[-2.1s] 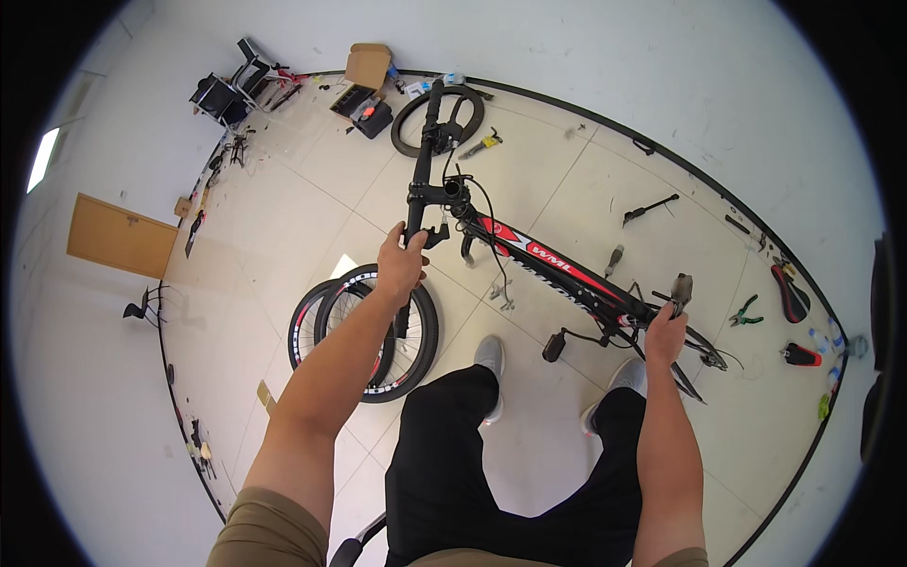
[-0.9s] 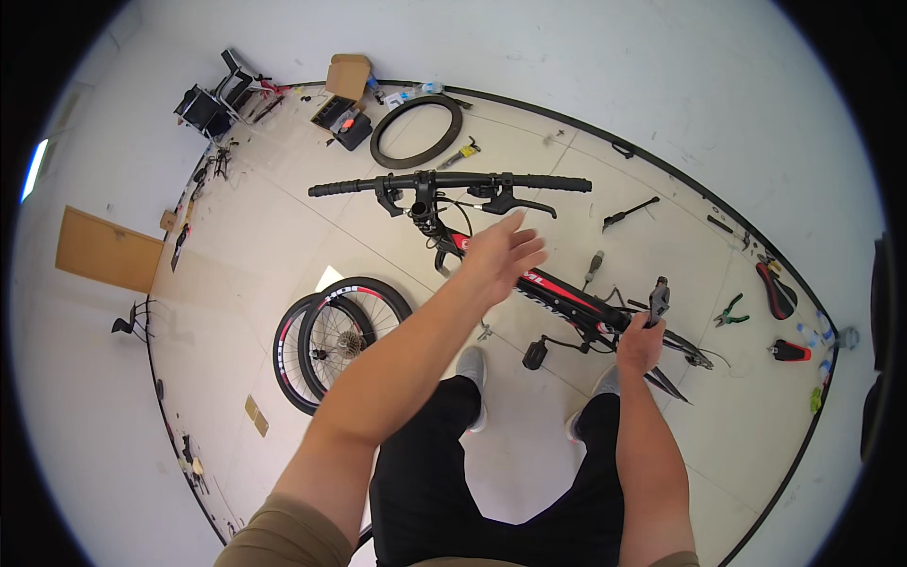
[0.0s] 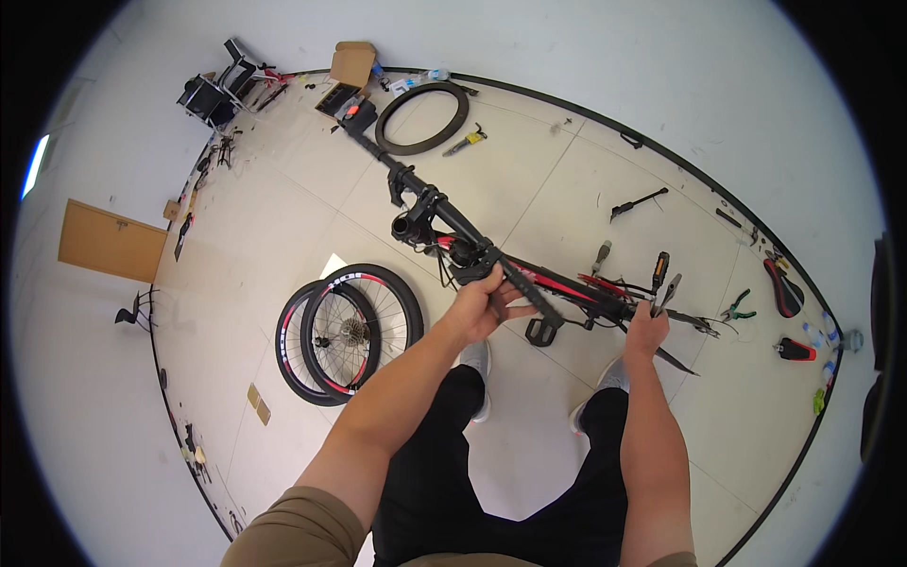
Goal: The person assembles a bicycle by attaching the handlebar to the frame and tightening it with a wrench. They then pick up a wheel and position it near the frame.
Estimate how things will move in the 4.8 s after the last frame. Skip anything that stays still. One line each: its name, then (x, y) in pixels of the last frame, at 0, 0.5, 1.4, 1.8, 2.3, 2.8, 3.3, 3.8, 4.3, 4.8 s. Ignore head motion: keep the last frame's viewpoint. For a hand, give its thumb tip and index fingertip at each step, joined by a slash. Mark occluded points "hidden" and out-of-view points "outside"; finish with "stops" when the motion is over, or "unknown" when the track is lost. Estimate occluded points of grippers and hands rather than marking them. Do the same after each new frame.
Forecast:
black and red bicycle frame with handlebar: (536, 278) (515, 250) (536, 241) (537, 242) (533, 249) (530, 246) (536, 244) (533, 254) (541, 259) (547, 270)
adjustable wrench: (665, 298) (662, 292) (683, 294) (679, 290) (675, 292) (675, 301) (682, 311) stops
left hand: (496, 262)/(515, 272) (405, 283)/(383, 250) (406, 257)/(407, 196) (407, 254)/(409, 199) (432, 298)/(435, 254) (435, 251)/(418, 241) (456, 227)/(453, 196) (459, 224)/(450, 210) (448, 230)/(443, 219) (443, 263)/(433, 257)
right hand: (646, 300)/(644, 307) (641, 289)/(638, 302) (663, 284)/(659, 297) (663, 283)/(653, 295) (660, 294)/(652, 302) (663, 294)/(652, 303) (674, 298)/(667, 306) (676, 297)/(669, 305) (672, 296)/(668, 303) (664, 298)/(656, 305)

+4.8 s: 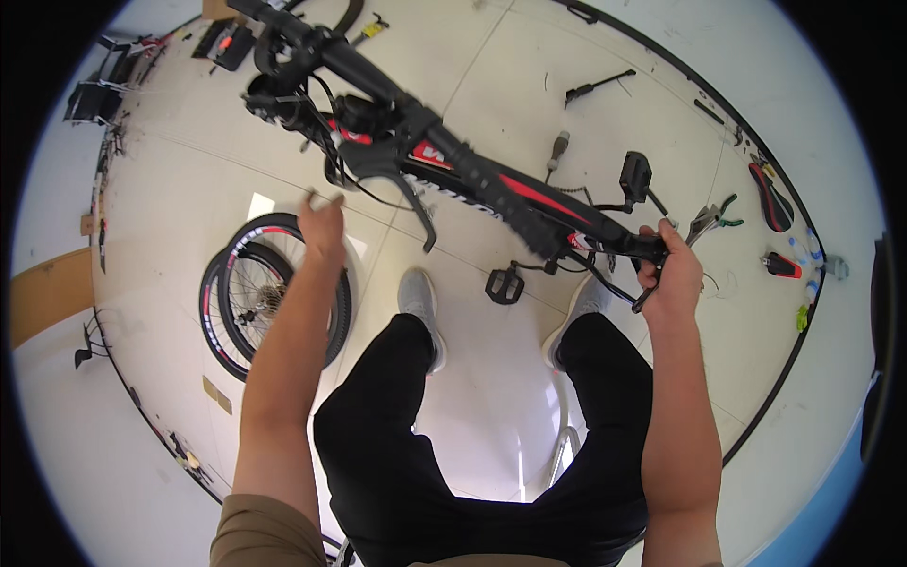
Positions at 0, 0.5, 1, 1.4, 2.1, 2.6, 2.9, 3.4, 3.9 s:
black and red bicycle frame with handlebar: (489, 184) (462, 176) (466, 175) (470, 188) (472, 177) (462, 175) (461, 165) (464, 181) (467, 170)
adjustable wrench: (692, 237) (676, 223) (673, 211) (672, 219) (677, 210) (682, 219) (686, 230) (677, 249) (676, 246)
left hand: (342, 197)/(329, 190) (519, 224)/(531, 216) (228, 320)/(233, 311) (264, 339)/(254, 320) (293, 323)/(291, 298) (294, 251)/(311, 251) (322, 164)/(321, 167) (328, 160)/(318, 164) (336, 150)/(325, 152)
right hand: (666, 222)/(653, 230) (649, 208)/(640, 221) (640, 200)/(632, 213) (637, 208)/(626, 222) (641, 203)/(635, 206) (646, 215)/(639, 214) (663, 215)/(646, 212) (663, 229)/(649, 226) (662, 224)/(647, 222)

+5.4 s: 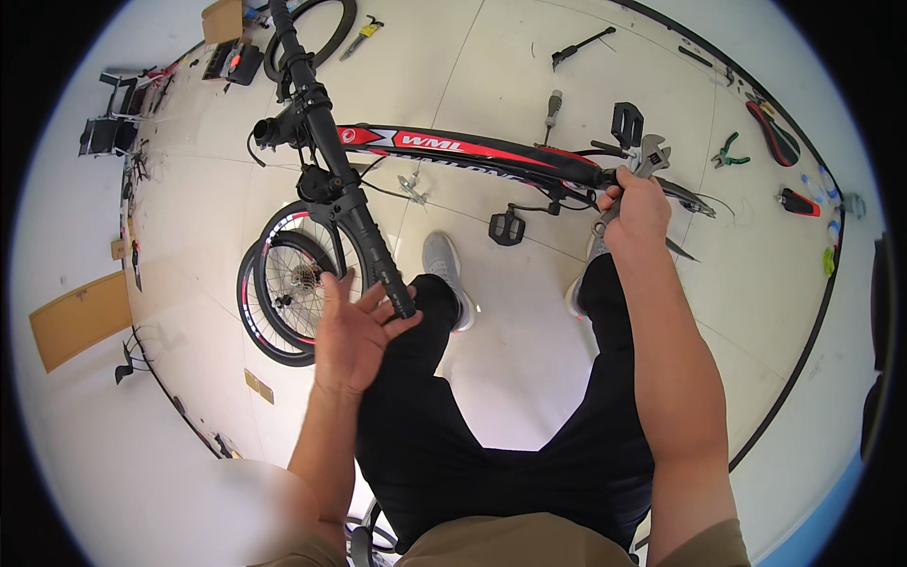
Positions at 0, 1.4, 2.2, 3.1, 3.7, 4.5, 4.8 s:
black and red bicycle frame with handlebar: (461, 153) (459, 163) (467, 173) (468, 193) (486, 185) (467, 169) (471, 169)
adjustable wrench: (642, 167) (651, 154) (658, 233) (682, 330) (679, 344) (664, 306) (669, 301)
left hand: (331, 275)/(380, 268) (317, 285)/(296, 257) (301, 252)/(287, 226) (317, 235)/(307, 212) (321, 235)/(313, 216) (316, 240)/(302, 215) (319, 247)/(307, 222)
right hand: (623, 169)/(626, 172) (624, 146)/(623, 160) (652, 229)/(653, 217) (682, 340)/(679, 327) (672, 348)/(670, 333) (656, 316)/(655, 295) (664, 315)/(663, 285)

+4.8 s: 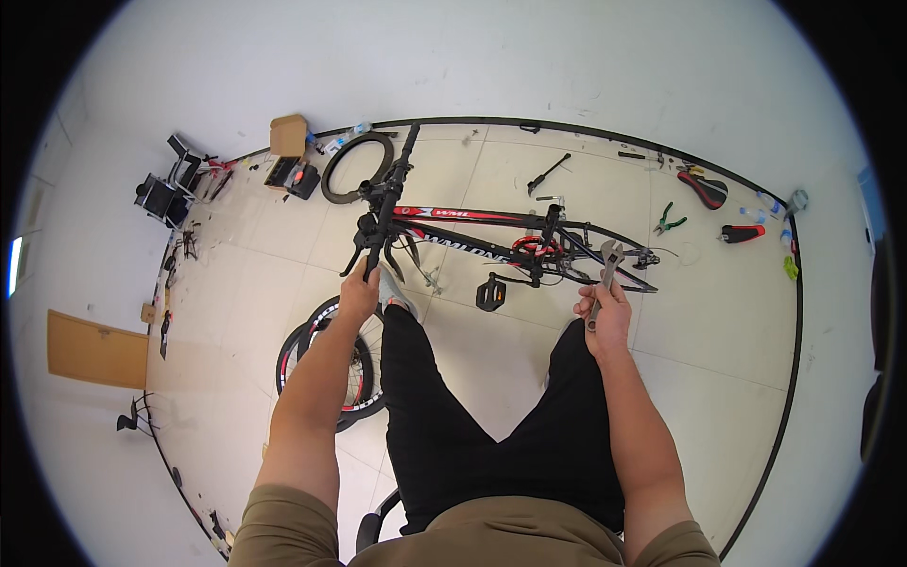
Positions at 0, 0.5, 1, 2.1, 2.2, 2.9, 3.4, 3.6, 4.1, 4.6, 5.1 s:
adjustable wrench: (604, 278) (598, 279) (584, 288) (597, 275) (598, 276) (608, 274) (664, 346) (656, 406) (639, 381) (655, 400) (672, 283)
left hand: (377, 270)/(370, 259) (375, 268)/(366, 255) (371, 266)/(364, 252) (372, 293)/(362, 276) (374, 293)/(363, 276) (378, 302)/(373, 294) (382, 308)/(376, 296) (386, 307)/(379, 295) (384, 308)/(378, 296) (398, 303)/(392, 291) (395, 306)/(391, 293)
right hand: (601, 284)/(597, 272) (594, 285)/(590, 273) (582, 295)/(578, 281) (596, 277)/(592, 268) (598, 277)/(594, 268) (608, 276)/(601, 269) (663, 342)/(659, 335) (652, 407)/(646, 405) (631, 394)/(626, 397) (645, 405)/(642, 406) (654, 308)/(652, 313)

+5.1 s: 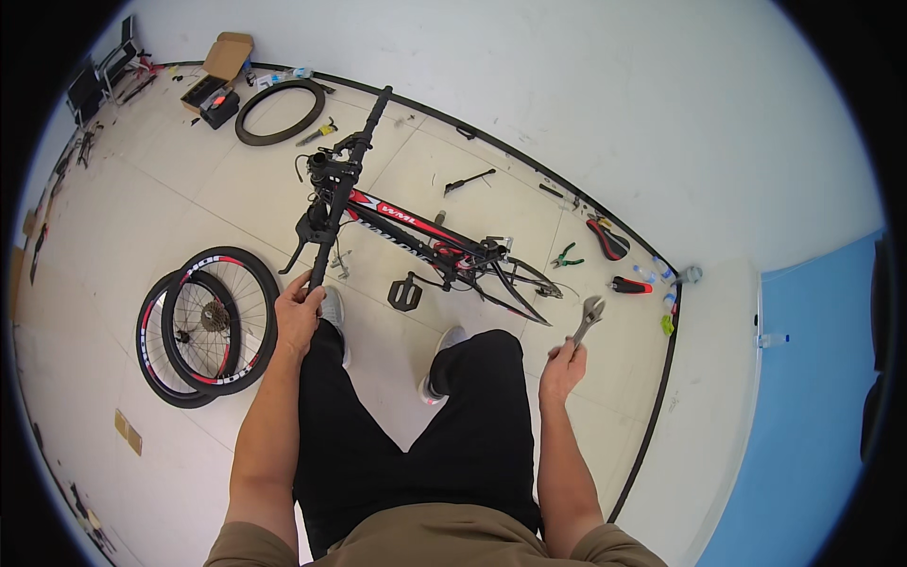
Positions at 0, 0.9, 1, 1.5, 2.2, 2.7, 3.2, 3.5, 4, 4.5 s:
black and red bicycle frame with handlebar: (414, 234) (390, 229) (392, 228) (405, 231) (417, 233) (409, 234) (400, 232) (415, 217) (432, 214) (427, 215)
adjustable wrench: (584, 325) (503, 300) (513, 303) (494, 311) (537, 301) (494, 310) (511, 281) (522, 262) (526, 263) (530, 257)
left hand: (322, 289)/(316, 272) (326, 286)/(317, 275) (328, 284)/(320, 274) (322, 285)/(315, 277) (316, 285)/(311, 278) (306, 290)/(302, 288) (299, 293)/(298, 291) (267, 271)/(260, 268) (238, 234)/(233, 243) (214, 267)/(210, 270)
right hand: (565, 341)/(561, 344) (480, 316)/(477, 304) (489, 314)/(487, 301) (468, 329)/(466, 310) (514, 301)/(518, 288) (517, 302)/(513, 301) (514, 298)/(514, 295) (526, 264)/(530, 262) (534, 249)/(539, 247) (539, 245)/(542, 244)

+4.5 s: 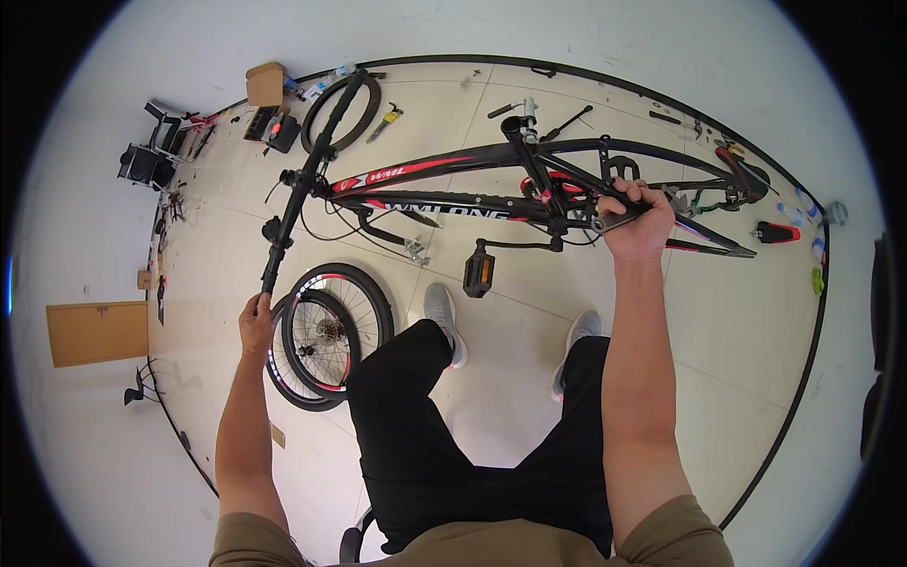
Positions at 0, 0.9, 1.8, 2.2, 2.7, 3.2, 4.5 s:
black and red bicycle frame with handlebar: (468, 184) (479, 195) (444, 202) (443, 199) (443, 202) (440, 206) (487, 217)
adjustable wrench: (631, 213) (643, 217) (625, 247) (629, 254) (630, 259) (630, 257) (636, 252)
left hand: (267, 295)/(270, 296) (284, 295)/(282, 291) (306, 307)/(304, 305) (293, 308)/(290, 301) (294, 281)/(294, 290) (292, 295)/(289, 303) (293, 306)/(285, 313)
right hand: (641, 192)/(644, 191) (636, 204)/(640, 201) (626, 232)/(631, 230) (639, 236)/(644, 235) (645, 240)/(648, 242) (648, 236)/(651, 240) (649, 237)/(652, 236)

